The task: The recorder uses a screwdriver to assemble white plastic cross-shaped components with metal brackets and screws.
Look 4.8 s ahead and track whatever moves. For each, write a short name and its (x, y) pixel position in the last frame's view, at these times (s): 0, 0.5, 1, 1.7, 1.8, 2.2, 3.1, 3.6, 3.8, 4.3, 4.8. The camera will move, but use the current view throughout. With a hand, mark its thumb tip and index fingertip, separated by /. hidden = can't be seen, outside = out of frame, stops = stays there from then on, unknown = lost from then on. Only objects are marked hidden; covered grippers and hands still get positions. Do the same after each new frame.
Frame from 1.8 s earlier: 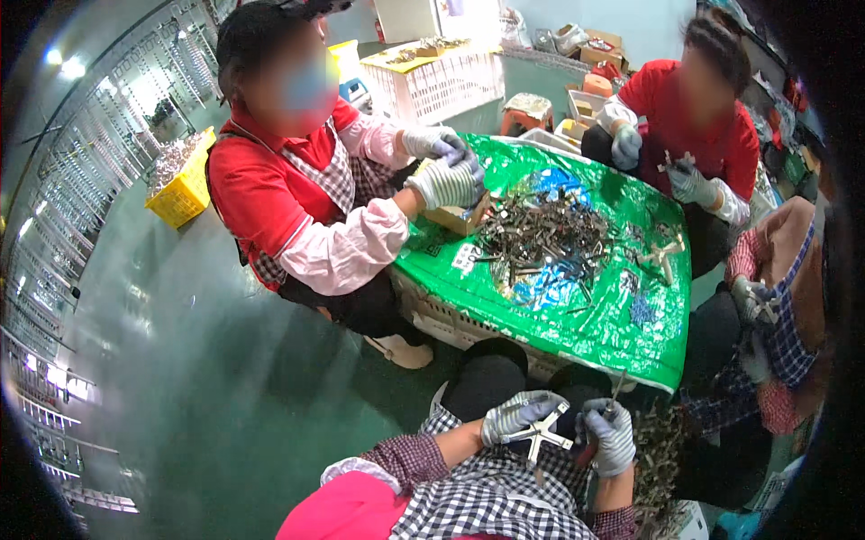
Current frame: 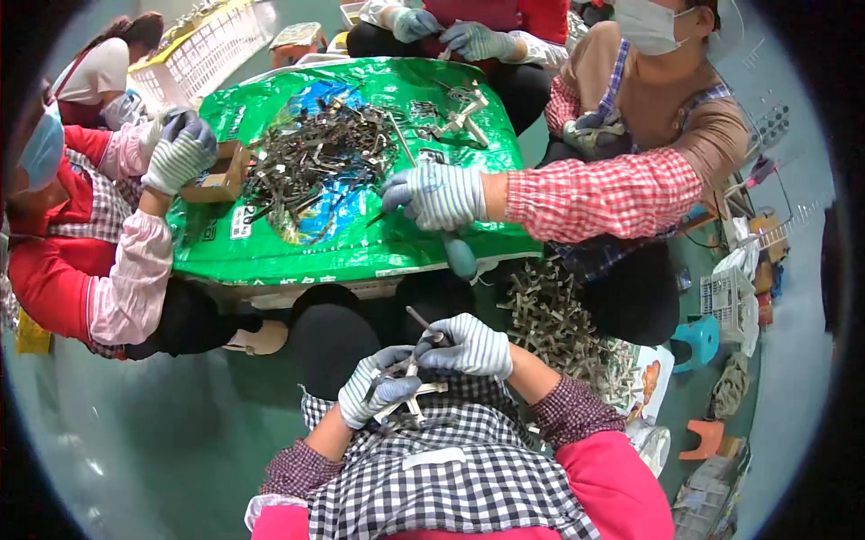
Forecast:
white plastic star-shaped component with metal brackets: (411, 389) (417, 403) (402, 402) (401, 398) (399, 401) (408, 387) (410, 400) (420, 404) (430, 407) (407, 397) (413, 403)
red-handled screwdriver: (435, 335) (445, 344) (417, 333) (421, 336) (422, 340) (491, 310) (477, 351) (481, 359) (484, 367) (465, 352) (470, 364)
left hand: (418, 387)/(417, 352) (422, 371)/(427, 362) (407, 374)/(404, 352) (404, 365)/(407, 354) (401, 368)/(405, 356) (405, 360)/(408, 347) (413, 371)/(415, 354) (424, 380)/(423, 364) (433, 378)/(437, 367) (409, 369)/(410, 353) (413, 373)/(417, 363)
right hand: (423, 362)/(419, 353) (435, 371)/(432, 360) (411, 362)/(410, 339) (415, 358)/(419, 338) (414, 361)/(418, 338) (458, 324)/(463, 301) (514, 352)/(490, 330) (510, 364)/(487, 344) (517, 370)/(500, 346) (503, 361)/(486, 340) (505, 377)/(490, 355)

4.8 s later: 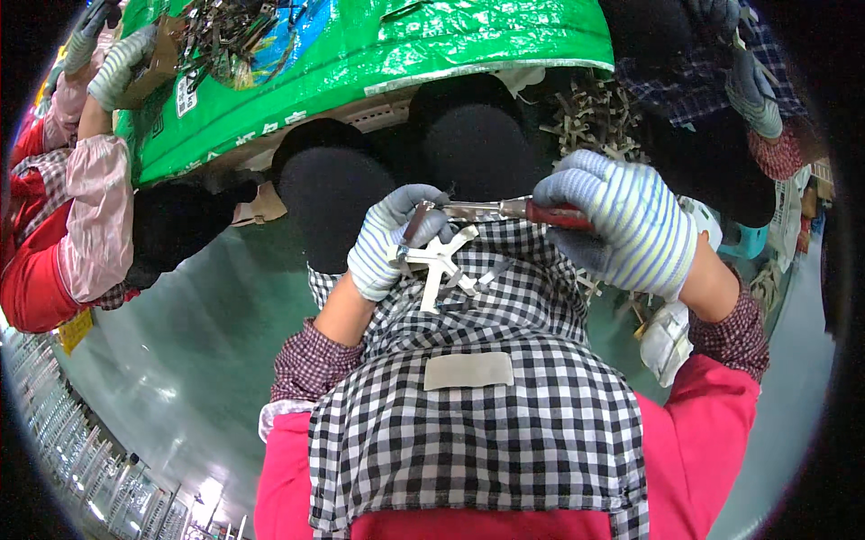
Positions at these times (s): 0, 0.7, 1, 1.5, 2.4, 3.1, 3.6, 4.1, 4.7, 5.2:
white plastic star-shaped component with metal brackets: (441, 256) (441, 256) (442, 258) (438, 258) (434, 269) (432, 268) (429, 271) (431, 265) (422, 248) (423, 213)
red-handled screwdriver: (520, 209) (523, 214) (521, 206) (517, 205) (501, 205) (503, 204) (495, 207) (508, 205) (471, 155) (492, 2)
left hand: (439, 215)/(444, 200) (445, 219)/(444, 202) (435, 219)/(442, 199) (430, 221)/(438, 200) (438, 228)/(456, 211) (439, 226)/(457, 210) (436, 232)/(453, 215) (432, 229)/(444, 204) (411, 240)/(403, 166) (414, 181)/(422, 165)
right hand: (571, 234)/(551, 198) (565, 231)/(549, 189) (575, 226)/(553, 193) (551, 229)/(550, 180) (552, 218)/(522, 190) (557, 217)/(519, 184) (541, 211)/(512, 188) (524, 218)/(516, 197) (450, 205)/(451, 188) (458, 21)/(469, 20)

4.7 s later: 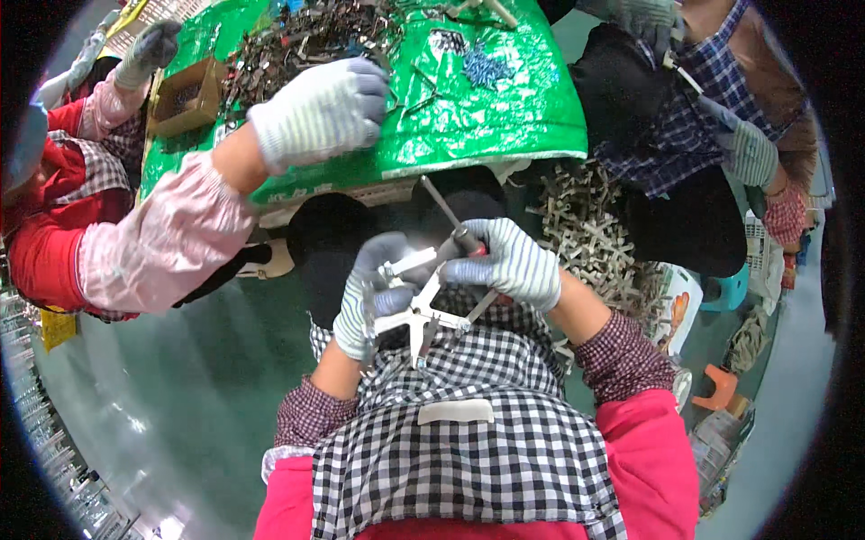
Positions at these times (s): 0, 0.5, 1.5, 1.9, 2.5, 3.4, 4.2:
white plastic star-shaped component with metal brackets: (420, 312) (422, 284) (427, 295) (430, 304) (427, 305) (448, 316) (441, 324)
red-handled screwdriver: (465, 238) (491, 108) (483, 200) (488, 228) (478, 232) (484, 245) (470, 252)
left hand: (413, 304)/(409, 244) (417, 256)/(423, 243) (434, 266)/(440, 249) (443, 278)/(448, 260) (441, 281)/(444, 261) (442, 320)/(458, 272) (450, 288)/(452, 268)
right hand: (446, 278)/(446, 264) (463, 124)/(471, 122) (460, 232)/(454, 220) (470, 264)/(465, 254) (460, 267)/(454, 258) (472, 278)/(469, 270) (465, 277)/(460, 266)

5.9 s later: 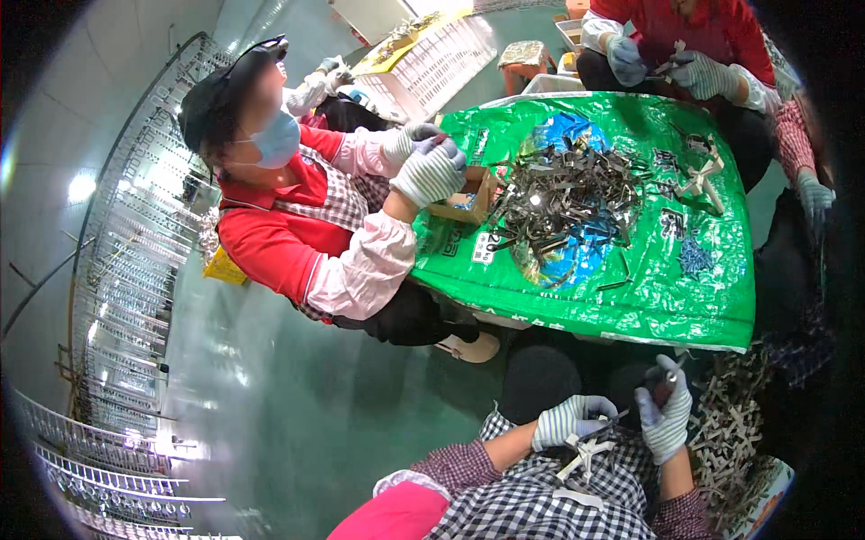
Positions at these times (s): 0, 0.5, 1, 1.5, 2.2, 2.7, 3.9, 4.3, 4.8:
red-handled screwdriver: (669, 378) (664, 371) (662, 431) (653, 432) (647, 450) (644, 447) (640, 447) (644, 447) (637, 440)
left hand: (606, 426)/(614, 418) (606, 428)/(615, 418) (598, 416)/(606, 405) (598, 419)/(606, 406) (595, 437)/(602, 427) (587, 441)/(602, 425) (591, 434)/(603, 424) (592, 435)/(604, 427) (589, 441)/(601, 429)
right hand: (643, 392)/(662, 360) (654, 397)/(672, 363) (677, 451)/(678, 422) (672, 453)/(671, 426) (665, 471)/(669, 438) (667, 466)/(664, 442) (660, 465)/(657, 443) (652, 462)/(660, 444) (659, 459)/(641, 433)

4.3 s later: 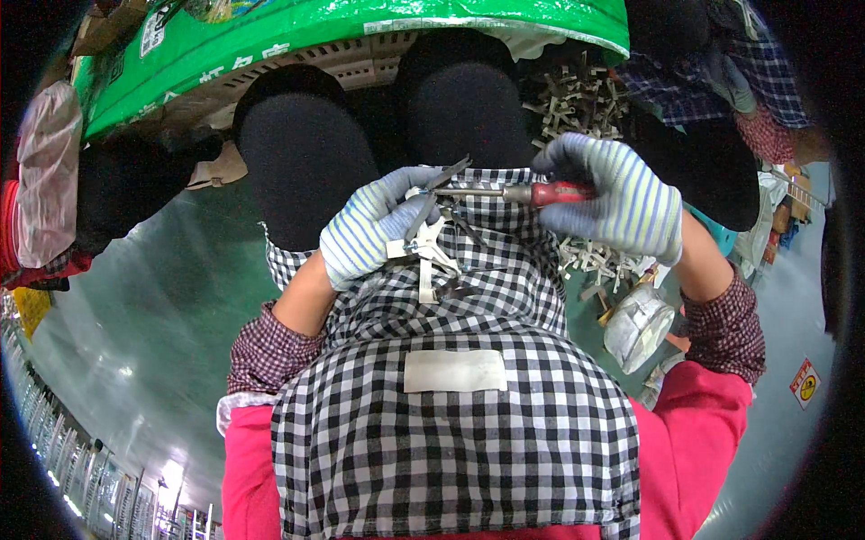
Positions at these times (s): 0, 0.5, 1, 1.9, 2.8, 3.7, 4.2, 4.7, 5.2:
white plastic star-shaped component with metal brackets: (427, 244) (423, 249) (421, 249) (407, 254) (416, 244) (362, 213) (307, 91) hidden hidden
red-handled screwdriver: (523, 194) (511, 187) (517, 195) (493, 170) (484, 162) (527, 133) (497, 172) (490, 173) (481, 174)
left hand: (426, 198)/(437, 179) (426, 209)/(436, 184) (430, 210)/(440, 185) (403, 214)/(429, 176) (418, 194)/(426, 172) (307, 174)/(333, 134) (228, 113)/(196, 69) unknown
right hand: (551, 216)/(548, 185) (561, 209)/(517, 175) (536, 209)/(522, 194) (540, 177)/(499, 147) (527, 162)/(487, 142) (494, 162)/(488, 153) (465, 186)/(451, 200) (465, 198)/(448, 209) (463, 194)/(443, 208)

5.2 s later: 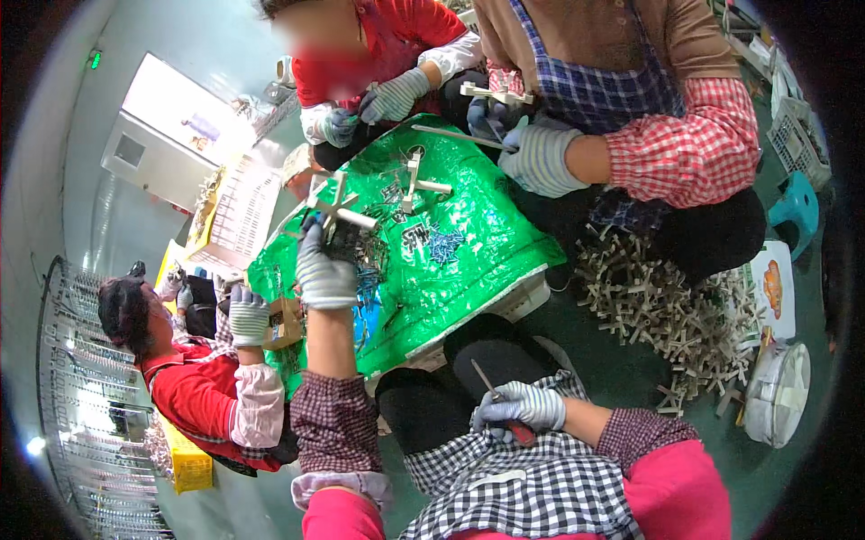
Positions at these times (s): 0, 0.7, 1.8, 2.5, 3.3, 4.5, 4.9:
white plastic star-shaped component with metal brackets: (328, 211) (376, 150) (392, 168) (378, 169) hidden hidden hidden
red-handled screwdriver: (497, 397) (501, 388) (493, 390) (493, 393) hidden (666, 325) (675, 296)
left hand: (318, 221)/(317, 213) (367, 153)/(365, 150) (376, 159)/(378, 155) (383, 186)/(371, 168) (390, 225)/(379, 192) (497, 415)/(503, 397) (482, 418)/(486, 403)
right hand: (486, 412)/(482, 422) (488, 403)/(485, 417) (482, 402)/(478, 414) (478, 405)/(472, 418) (659, 402)/(664, 402) (659, 319)/(664, 310) (660, 295)/(665, 286)

